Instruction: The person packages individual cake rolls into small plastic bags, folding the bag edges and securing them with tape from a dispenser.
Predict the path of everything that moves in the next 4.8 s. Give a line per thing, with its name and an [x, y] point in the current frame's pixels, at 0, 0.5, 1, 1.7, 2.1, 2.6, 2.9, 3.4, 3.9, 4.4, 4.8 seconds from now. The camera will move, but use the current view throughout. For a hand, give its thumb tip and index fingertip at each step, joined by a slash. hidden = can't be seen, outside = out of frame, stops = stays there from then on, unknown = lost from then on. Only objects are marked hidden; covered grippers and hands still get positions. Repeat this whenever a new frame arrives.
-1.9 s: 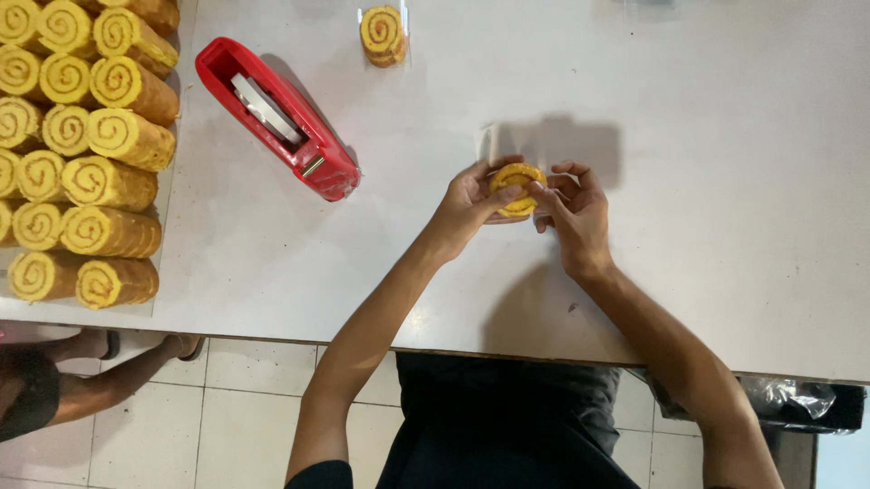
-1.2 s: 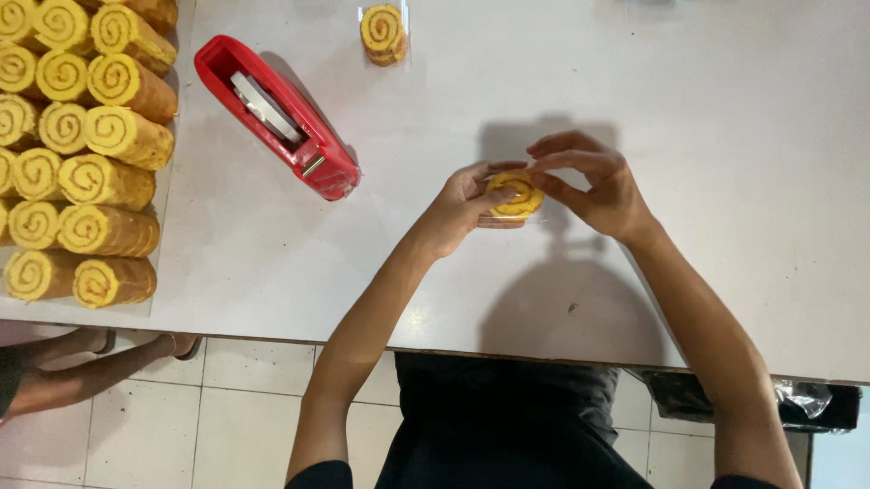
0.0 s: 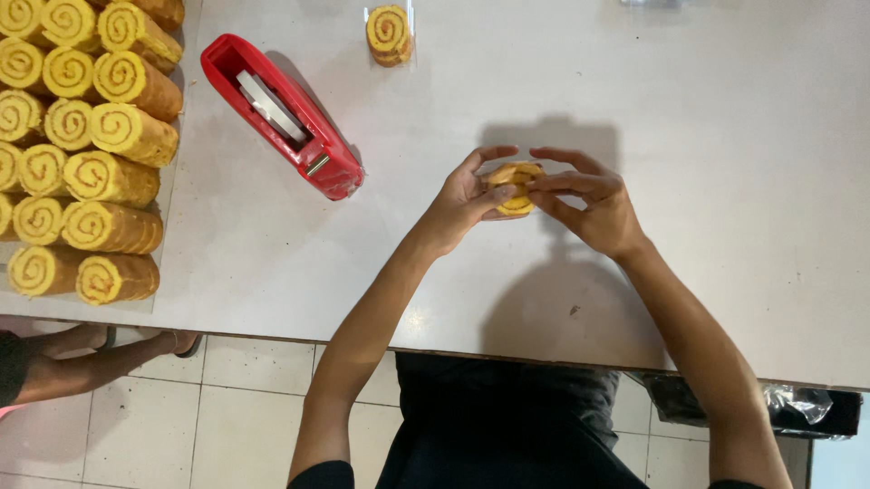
cake roll slice in clear wrapper: [514, 189] [467, 194] [356, 239] [350, 240] [355, 238] [357, 242] [356, 244] [353, 244] [354, 242] [432, 193] [454, 188]
left hand: [515, 191]/[516, 145] [460, 199]/[455, 153] [346, 242]/[337, 203] [342, 243]/[341, 207] [346, 239]/[339, 200] [346, 246]/[338, 207] [346, 248]/[337, 209] [342, 249]/[335, 211] [344, 247]/[335, 208] [428, 207]/[411, 162] [456, 201]/[437, 157]
right hand: [532, 201]/[527, 190] [508, 167]/[505, 149] [336, 133]/[343, 126] [318, 147]/[332, 160] [312, 152]/[320, 152] [328, 171]/[343, 176] [334, 173]/[351, 178] [334, 171]/[354, 177] [382, 184]/[395, 185] [454, 223]/[460, 222] [471, 204]/[477, 210]

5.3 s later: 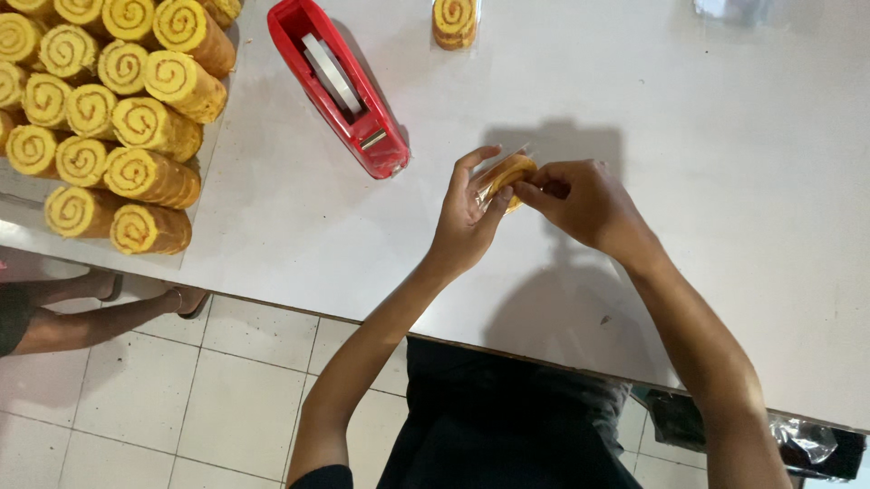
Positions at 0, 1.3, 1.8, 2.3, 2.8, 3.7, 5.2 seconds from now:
cake roll slice in clear wrapper: [507, 179] [501, 170] [507, 162] [517, 166] [537, 170] [545, 153] [454, 2]
left hand: [509, 190]/[495, 146] [501, 184]/[487, 144] [501, 172]/[482, 134] [508, 169]/[491, 129] [532, 173]/[521, 130] [534, 164]/[519, 138] [473, 138]/[487, 137]
right hand: [519, 193]/[530, 196] [515, 193]/[519, 195] [514, 178]/[527, 179] [532, 206]/[558, 165] [546, 203]/[588, 153] [561, 162]/[580, 131] [466, 0]/outside

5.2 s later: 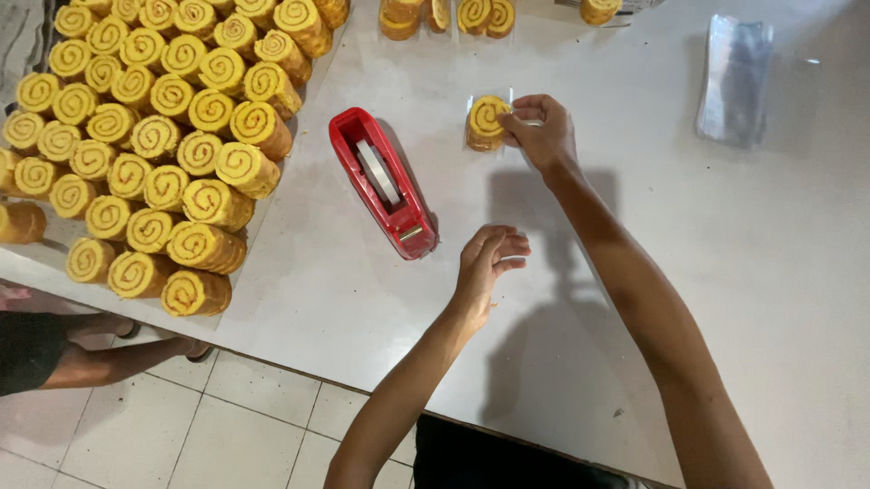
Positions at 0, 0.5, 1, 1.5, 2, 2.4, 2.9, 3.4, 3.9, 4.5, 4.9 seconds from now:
clear plastic wrapper: hidden hidden hidden [758, 105] [765, 135] [679, 181] [630, 223] [593, 242] [394, 331] [274, 400] [267, 399]
left hand: [500, 232]/[512, 231] [498, 234]/[514, 233] [502, 231]/[511, 234] [524, 227]/[529, 230] [594, 190]/[610, 197] [605, 161]/[660, 174] [594, 161]/[670, 195] [555, 181]/[631, 224] [344, 295]/[420, 299] [198, 399]/[271, 356] [193, 399]/[259, 358]
right hand: [499, 116]/[513, 105] [549, 120]/[556, 123] [751, 139]/[768, 145] [751, 145]/[757, 145] [788, 153]/[787, 150] [692, 231]/[688, 222] [632, 266]/[630, 257] [645, 257]/[620, 263] [545, 276]/[542, 276] [213, 330]/[216, 297] [194, 321]/[161, 277]

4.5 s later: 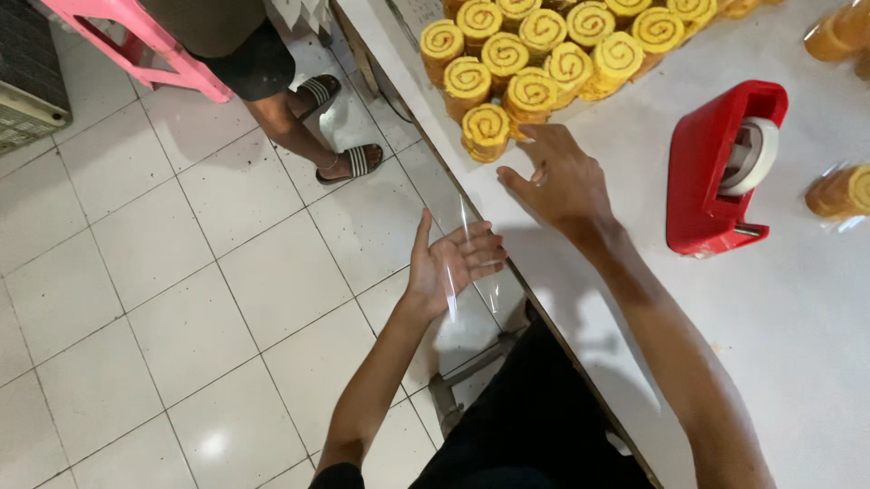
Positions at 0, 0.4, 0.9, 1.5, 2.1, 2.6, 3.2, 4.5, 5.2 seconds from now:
yellow cake roll slice: [485, 126] [483, 128] [484, 129] [484, 127] [545, 249] [676, 307] [834, 412] [841, 429] [846, 412]
clear plastic wrapper: [468, 258] [461, 253] [460, 250] [462, 248] [524, 243] [662, 302] [825, 413] [850, 428] [861, 408]
left hand: [420, 209]/[491, 224] [412, 206]/[480, 218] [415, 202]/[481, 215] [416, 199]/[481, 213] [503, 189]/[554, 218] [659, 232]/[705, 283] [864, 343]/outside outside outside
right hand: [503, 167]/[519, 144] [481, 148]/[488, 94] [479, 149]/[479, 98] [477, 153]/[488, 105] [548, 278]/[537, 217] [672, 350]/[678, 283] [805, 423]/outside [812, 444]/outside [820, 456]/[829, 464]

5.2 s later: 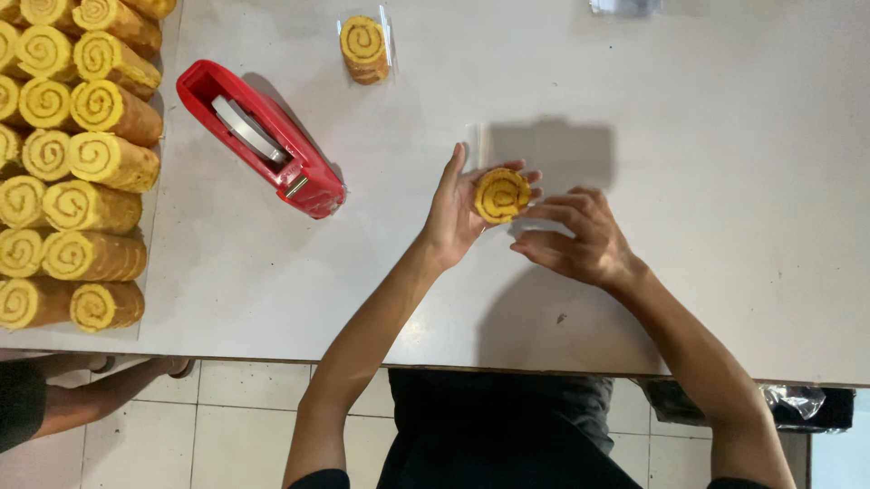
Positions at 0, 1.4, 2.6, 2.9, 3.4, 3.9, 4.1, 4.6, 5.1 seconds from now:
yellow cake roll slice: [502, 196] [519, 208] [515, 202] [515, 202] [509, 192] [510, 188] stops
clear plastic wrapper: [499, 187] [516, 183] [514, 202] [515, 200] [509, 191] [510, 186] stops
left hand: [453, 142]/[524, 163] [533, 209]/[542, 177] [496, 194]/[527, 162] [520, 205]/[530, 158] [513, 199]/[514, 146] [511, 198]/[506, 144] [512, 194]/[505, 143] [511, 187]/[504, 156] [513, 189]/[505, 165]
right hand: [515, 243]/[523, 243] [535, 173]/[533, 149] [525, 226]/[524, 205] [528, 224]/[526, 208] [535, 183]/[543, 160] [521, 191]/[535, 157] [519, 191]/[532, 160] [528, 184]/[543, 157] [531, 184]/[546, 159]

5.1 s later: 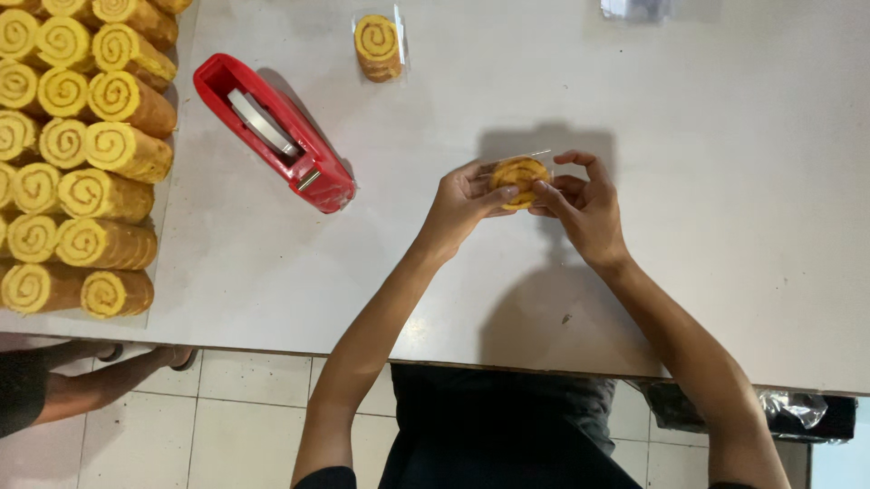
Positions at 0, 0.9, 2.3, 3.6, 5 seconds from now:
yellow cake roll slice: [521, 183] [385, 240] [373, 252] [409, 219] [440, 196]
clear plastic wrapper: [521, 182] [387, 237] [375, 249] [408, 216] [440, 195]
left hand: [522, 189]/[514, 165] [384, 245]/[379, 218] [370, 256]/[367, 232] [411, 223]/[404, 195] [445, 207]/[431, 184]
right hand: [540, 185]/[555, 161] [310, 154]/[322, 152] [323, 185]/[336, 196] [438, 239]/[438, 242] [455, 206]/[466, 204]

